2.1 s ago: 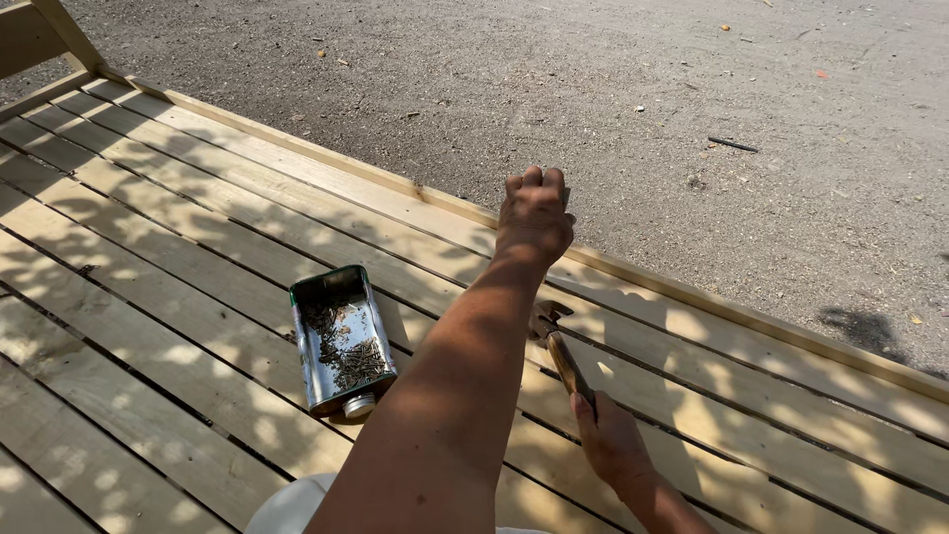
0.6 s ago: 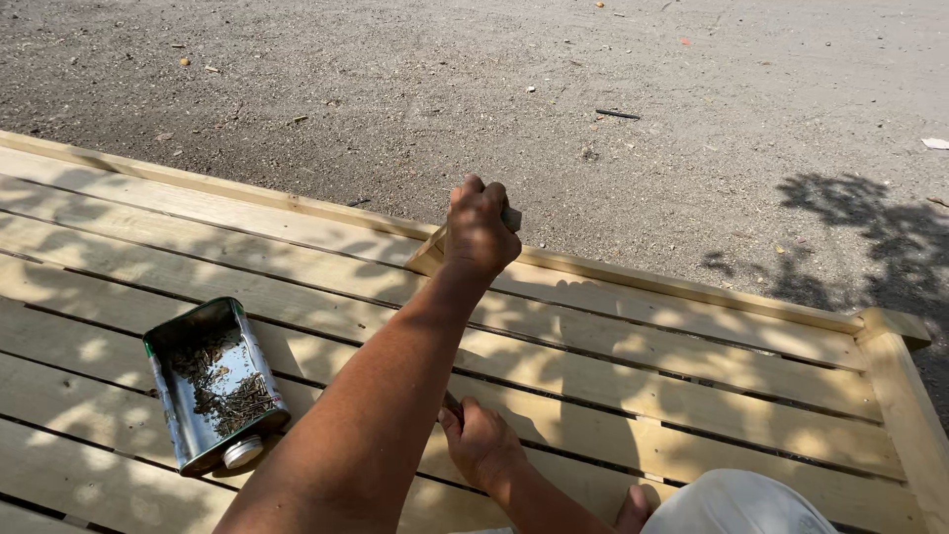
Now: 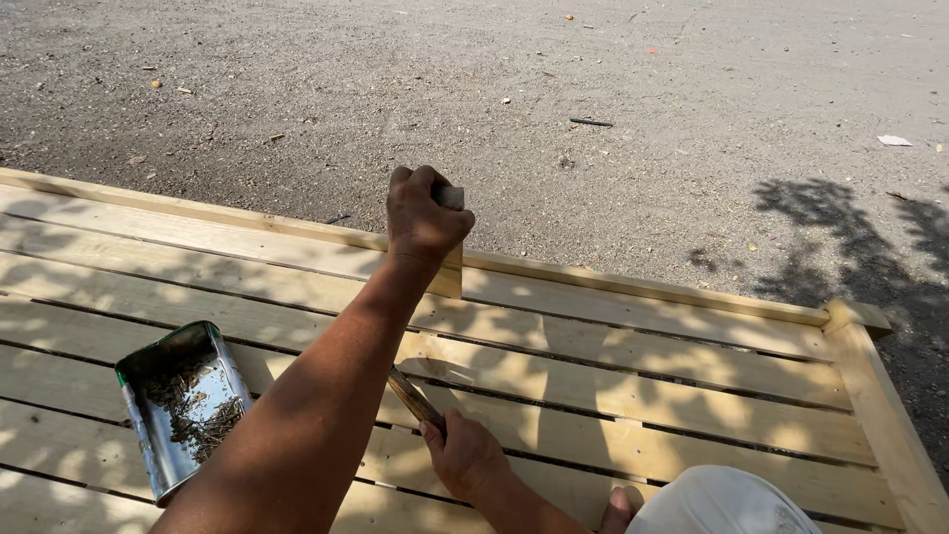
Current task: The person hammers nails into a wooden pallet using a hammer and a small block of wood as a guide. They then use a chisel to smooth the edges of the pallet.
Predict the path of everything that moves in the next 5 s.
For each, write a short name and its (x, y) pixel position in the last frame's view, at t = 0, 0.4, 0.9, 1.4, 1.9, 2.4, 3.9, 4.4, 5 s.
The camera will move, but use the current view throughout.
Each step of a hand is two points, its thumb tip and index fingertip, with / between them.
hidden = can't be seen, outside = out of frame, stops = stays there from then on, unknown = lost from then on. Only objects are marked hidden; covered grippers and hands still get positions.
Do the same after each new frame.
short wooden board: (449, 255) (532, 269) (481, 262) (462, 265) (463, 265) (469, 268) (460, 274) (452, 226) (451, 274)
claw hammer with wooden handle: (415, 402) (438, 422) (424, 404) (418, 392) (423, 394) (444, 400) (455, 414) (450, 409) (441, 401)
left hand: (458, 209)/(445, 191) (533, 224)/(508, 209) (493, 224)/(470, 202) (469, 228)/(452, 211) (472, 231)/(453, 212) (490, 237)/(461, 216) (472, 237)/(451, 216) (472, 220)/(444, 217) (456, 211)/(432, 210)
right hand: (423, 424)/(442, 432) (423, 424)/(440, 433) (427, 419)/(445, 431) (428, 413)/(444, 429) (434, 414)/(451, 436) (442, 410)/(462, 428) (443, 417)/(459, 429) (442, 409)/(449, 420) (431, 400)/(439, 428)

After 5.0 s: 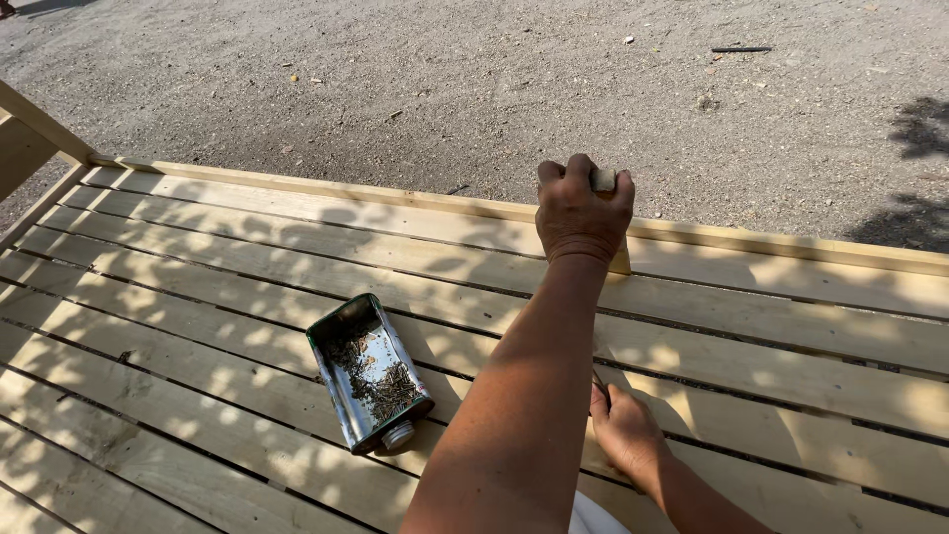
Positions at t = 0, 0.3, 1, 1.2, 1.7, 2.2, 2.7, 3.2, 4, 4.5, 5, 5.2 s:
short wooden board: (618, 249) (617, 243) (615, 251) (616, 245) (725, 212) (830, 258) (822, 255) (758, 257) (864, 292) (838, 296) (818, 307) (802, 315)
claw hammer with wooden handle: (599, 384) (586, 376) (720, 401) (714, 395) (702, 396) (695, 387) (691, 382) (692, 381) (693, 387) (695, 390) (701, 399) (717, 415)
left hand: (626, 177)/(595, 178) (615, 178)/(585, 176) (728, 214)/(711, 191) (721, 211)/(706, 195) (751, 140)/(720, 128) (852, 184)/(807, 178) (839, 189)/(788, 184) (794, 215)/(749, 201) (918, 211)/(854, 192) (889, 231)/(829, 214) (833, 285)/(808, 239) (799, 311)/(782, 272)
right hand: (590, 383)/(598, 411) (596, 376)/(588, 418) (721, 392)/(702, 432) (714, 387)/(697, 425) (703, 388)/(684, 424) (701, 386)/(675, 420) (692, 386)/(671, 421) (693, 385)/(672, 419) (695, 385)/(671, 419) (700, 386)/(673, 421) (703, 391)/(682, 423) (719, 404)/(702, 434)

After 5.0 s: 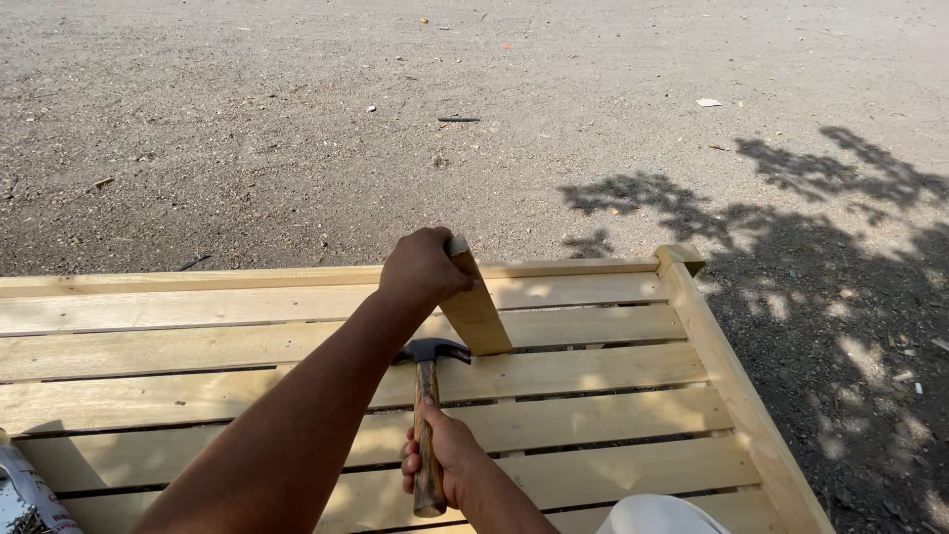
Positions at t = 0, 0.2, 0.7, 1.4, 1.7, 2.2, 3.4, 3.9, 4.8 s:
short wooden board: (473, 307) (467, 315) (401, 327) (400, 353) (391, 352) (357, 350) (132, 408) (100, 401) (93, 399)
claw hammer with wooden handle: (427, 406) (439, 417) (543, 396) (551, 379) (520, 375) (455, 373) (435, 406) (401, 412) (337, 389)
left hand: (475, 288)/(457, 257) (461, 313)/(450, 286) (402, 334)/(391, 300) (406, 342)/(394, 304) (391, 331)/(364, 296) (347, 335)/(331, 309) (191, 509)/(183, 467) (105, 512)/(93, 461) (108, 510)/(92, 463)
right hand: (428, 399)/(415, 433) (440, 406)/(429, 437) (540, 384)/(533, 411) (540, 377)/(537, 404) (499, 388)/(506, 403) (452, 419)/(474, 414) (423, 446)/(449, 425) (406, 454)/(426, 430) (347, 421)/(372, 420)

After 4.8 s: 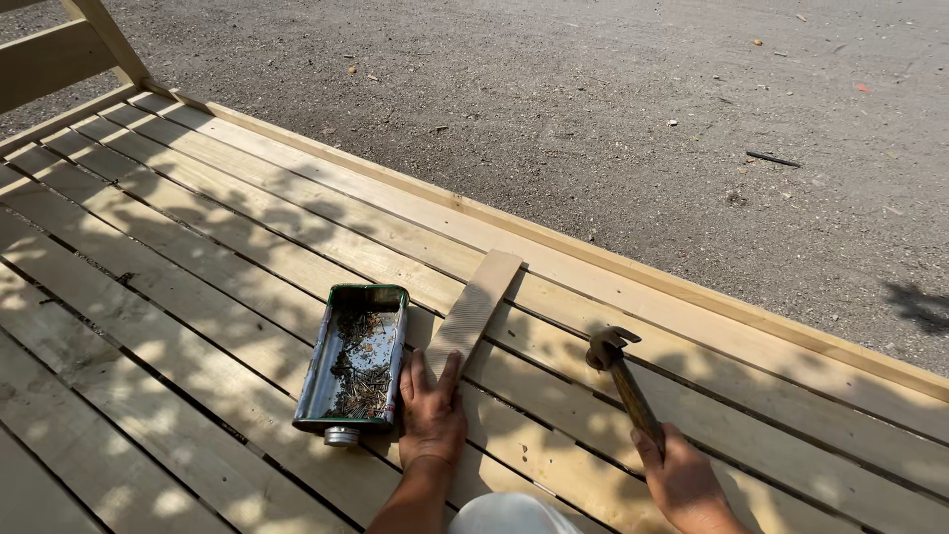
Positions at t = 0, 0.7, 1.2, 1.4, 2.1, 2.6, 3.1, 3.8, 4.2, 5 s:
claw hammer with wooden handle: (632, 398) (625, 459) (618, 431) (623, 426) (661, 362) (644, 347) (651, 353) (636, 373) (661, 381) (638, 389)
left hand: (454, 396)/(458, 356) (456, 393)/(457, 355) (458, 392)/(460, 353) (458, 389)/(460, 352) (455, 394)/(457, 354) (449, 393)/(446, 356) (441, 396)/(439, 357) (456, 386)/(462, 340) (637, 381)/(622, 350) (813, 461)/(814, 387)
right hand: (637, 434)/(651, 444) (645, 495)/(652, 498) (637, 474)/(648, 479) (634, 461)/(648, 468) (660, 383)/(663, 412) (636, 375)/(644, 393) (634, 370)/(640, 386) (625, 395)/(634, 416) (657, 392)/(642, 427) (843, 424)/(854, 431)

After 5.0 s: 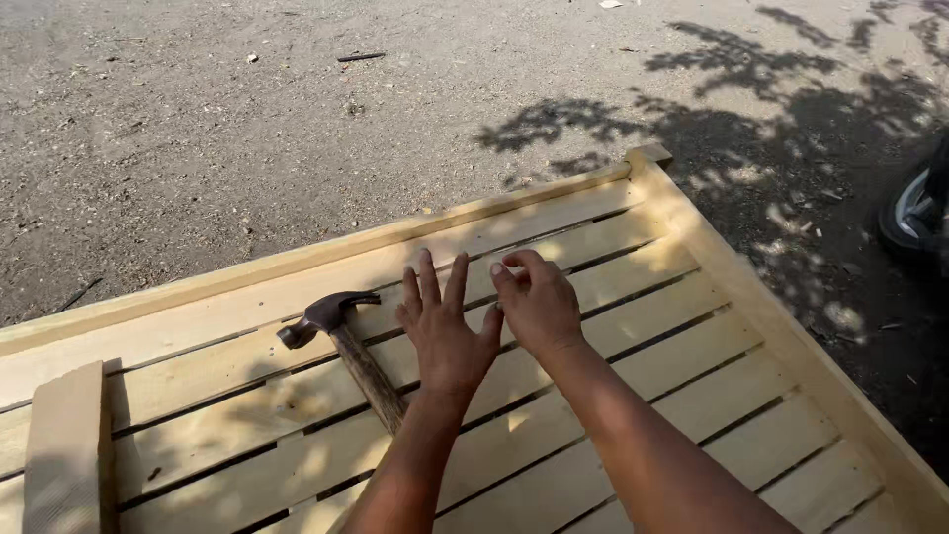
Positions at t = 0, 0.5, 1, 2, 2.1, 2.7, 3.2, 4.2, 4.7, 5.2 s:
left hand: (498, 307)/(465, 255) (745, 326)/(725, 262) (944, 461)/outside outside outside outside outside outside outside outside
right hand: (495, 268)/(505, 264) (759, 300)/(765, 300) outside outside outside outside outside outside outside outside

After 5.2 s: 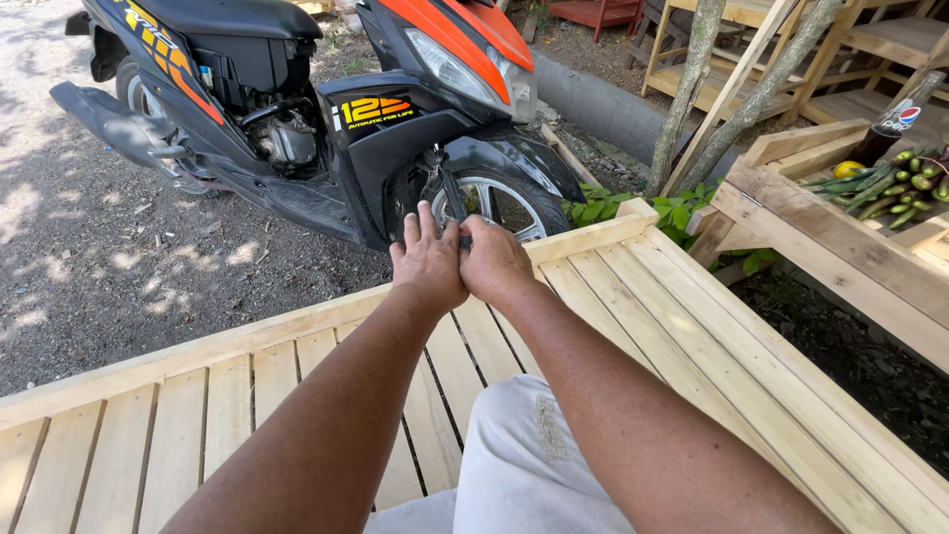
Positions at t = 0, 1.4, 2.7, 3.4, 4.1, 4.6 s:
green-handled chisel: hidden hidden (517, 400) (517, 400) (565, 411) (455, 353)
left hand: (462, 276)/(452, 217) (209, 330)/(175, 273) (445, 347)/(438, 304) (479, 376)/(478, 324) (464, 402)/(472, 387) (434, 395)/(415, 389)
right hand: (454, 246)/(462, 232) (177, 293)/(181, 285) (449, 329)/(448, 313) (489, 348)/(483, 338) (480, 386)/(483, 384) (437, 367)/(465, 365)

